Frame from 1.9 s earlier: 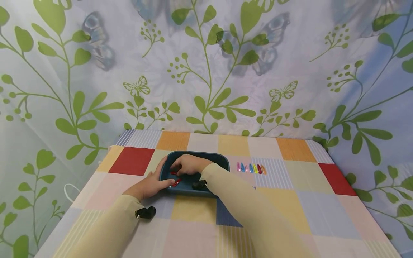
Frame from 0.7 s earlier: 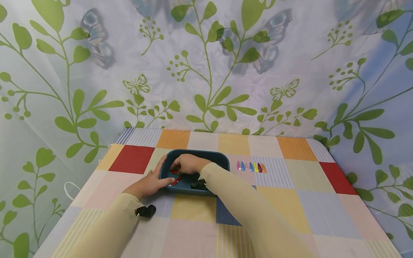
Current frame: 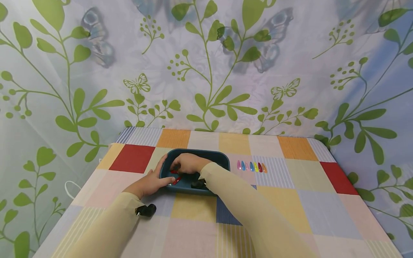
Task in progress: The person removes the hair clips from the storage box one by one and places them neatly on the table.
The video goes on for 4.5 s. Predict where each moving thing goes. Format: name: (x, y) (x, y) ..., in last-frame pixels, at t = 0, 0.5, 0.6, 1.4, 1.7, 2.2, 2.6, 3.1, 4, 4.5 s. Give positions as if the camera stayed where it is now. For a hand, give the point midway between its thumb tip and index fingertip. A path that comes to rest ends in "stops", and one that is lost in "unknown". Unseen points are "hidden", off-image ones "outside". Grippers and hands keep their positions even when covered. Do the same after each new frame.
red hair clip: (174, 171) (178, 166) (179, 165) (185, 156) (195, 151) (207, 154) (217, 151) (229, 148) (256, 147) (268, 156)
right hand: (177, 172) (178, 172) (178, 171) (188, 159) (197, 155) (210, 153) (219, 150) (231, 146) (258, 147) (270, 156)

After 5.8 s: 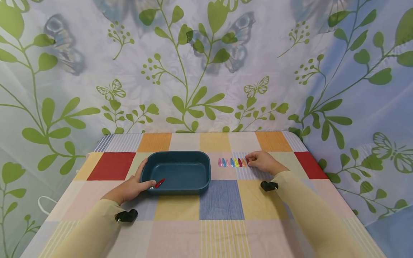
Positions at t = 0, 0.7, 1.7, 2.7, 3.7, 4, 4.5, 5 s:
right hand: (250, 162) (251, 162) (251, 163) (251, 163) (251, 163) (251, 163) (251, 163) (233, 147)

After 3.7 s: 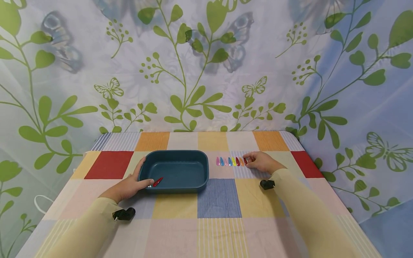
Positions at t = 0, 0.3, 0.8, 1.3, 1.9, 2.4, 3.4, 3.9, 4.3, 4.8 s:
red hair clip: (157, 182) (157, 182) (157, 182) (157, 182) (157, 182) (157, 182) (156, 182) (156, 180) (156, 175) (160, 167)
right hand: (248, 162) (248, 163) (249, 162) (231, 146) (176, 156) (160, 170) (158, 181) (158, 182) (158, 178) (162, 170)

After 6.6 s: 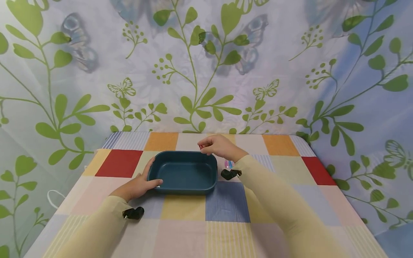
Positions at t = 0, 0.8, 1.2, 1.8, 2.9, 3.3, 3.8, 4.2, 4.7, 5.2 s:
red hair clip: (201, 147) (249, 149) (258, 157) (260, 163) stops
right hand: (201, 148) (251, 148) (260, 156) (262, 162) stops

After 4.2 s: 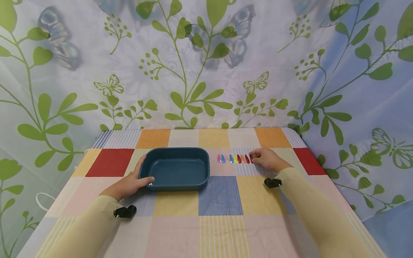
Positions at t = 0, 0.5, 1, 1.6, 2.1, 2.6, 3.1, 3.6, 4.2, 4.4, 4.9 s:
right hand: (254, 158) (254, 159) (253, 159) (253, 159) (253, 159) (253, 153) (207, 146) (171, 160) (157, 177) (155, 181) (155, 186)

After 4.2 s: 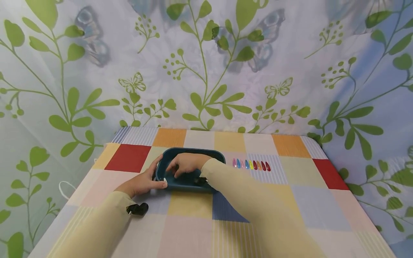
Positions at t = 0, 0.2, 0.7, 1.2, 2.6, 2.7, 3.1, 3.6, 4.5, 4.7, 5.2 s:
white hair clip: (165, 181) (165, 181) (168, 180) (171, 180) (170, 180) (170, 180) (171, 175) (175, 166) (201, 149) (210, 146) (237, 140)
right hand: (173, 176) (171, 180) (171, 185) (175, 180) (173, 180) (174, 180) (175, 176) (177, 167) (202, 150) (210, 146) (238, 140)

